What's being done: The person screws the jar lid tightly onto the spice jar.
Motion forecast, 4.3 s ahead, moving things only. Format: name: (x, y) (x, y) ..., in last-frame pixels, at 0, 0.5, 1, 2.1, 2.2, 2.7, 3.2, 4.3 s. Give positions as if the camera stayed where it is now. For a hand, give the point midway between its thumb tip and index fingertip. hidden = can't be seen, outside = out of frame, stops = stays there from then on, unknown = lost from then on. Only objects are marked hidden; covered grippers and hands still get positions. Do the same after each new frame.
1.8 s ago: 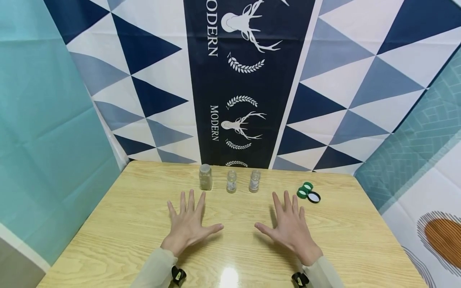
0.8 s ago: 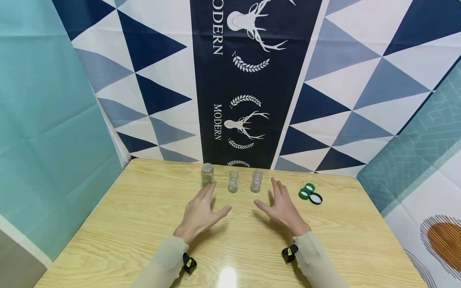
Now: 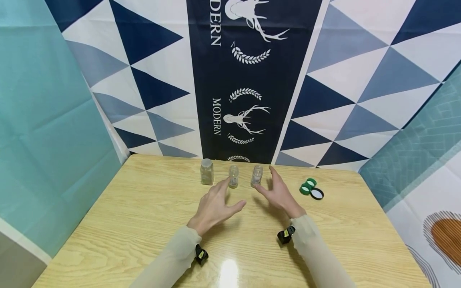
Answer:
small clear spice jar: (256, 176) (256, 176) (256, 176) (256, 177) (257, 178) (257, 181) (255, 186) (253, 195)
left hand: (245, 188) (253, 189) (253, 186) (256, 183) (256, 183) (256, 183) (261, 185) (257, 195)
right hand: (271, 175) (269, 171) (268, 170) (267, 172) (267, 173) (267, 178) (266, 183) (261, 193)

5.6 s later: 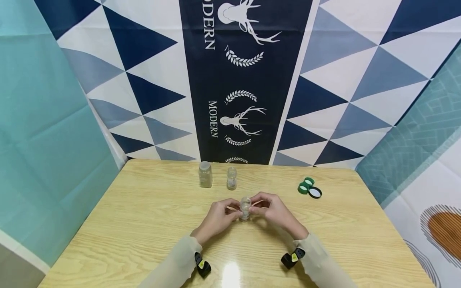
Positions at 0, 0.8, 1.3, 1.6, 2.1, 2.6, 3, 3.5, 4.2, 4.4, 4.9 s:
right hand: (256, 206) (257, 205) (278, 191) (293, 184) (313, 174) (314, 176) (311, 182) (310, 186) stops

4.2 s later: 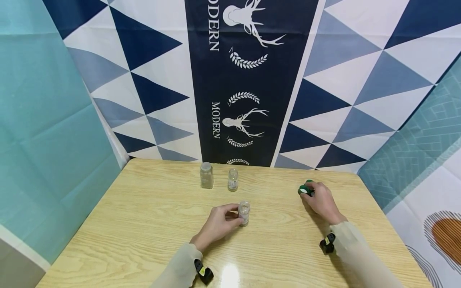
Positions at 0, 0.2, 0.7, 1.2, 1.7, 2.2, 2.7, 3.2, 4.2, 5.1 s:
green jar lid: (304, 190) (304, 190) (303, 191) (302, 192) (299, 193) (299, 197) (297, 198) (295, 199) (292, 198) (291, 196)
left hand: (252, 214) (253, 214) (252, 215) (253, 218) (253, 220) stops
right hand: (311, 189) (310, 189) (310, 191) (308, 192) (305, 193) (305, 196) (304, 198) (302, 198) (299, 197) (297, 197)

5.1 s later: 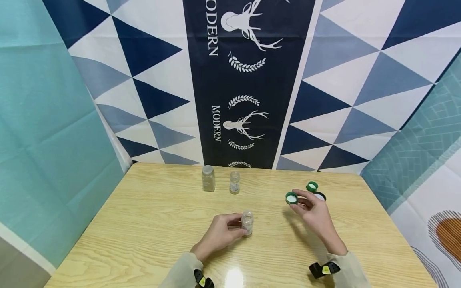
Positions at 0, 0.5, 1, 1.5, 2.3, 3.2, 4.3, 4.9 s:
green jar lid: (292, 198) (291, 197) (288, 198) (286, 199) (283, 200) (281, 201) (279, 202) (277, 203)
right hand: (299, 198) (298, 198) (296, 199) (294, 200) (291, 201) (289, 202) (287, 202) (285, 203)

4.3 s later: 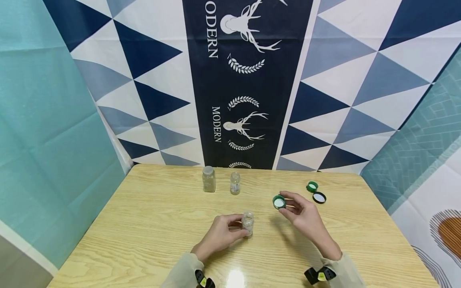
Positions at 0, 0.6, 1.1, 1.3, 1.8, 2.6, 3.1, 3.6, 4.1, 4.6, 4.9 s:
green jar lid: (279, 202) (277, 203) (275, 205) (274, 205) (272, 206) (268, 209) (265, 211) (264, 213) stops
right hand: (287, 202) (285, 203) (282, 206) (281, 206) (280, 206) (276, 210) (273, 211) (271, 213) stops

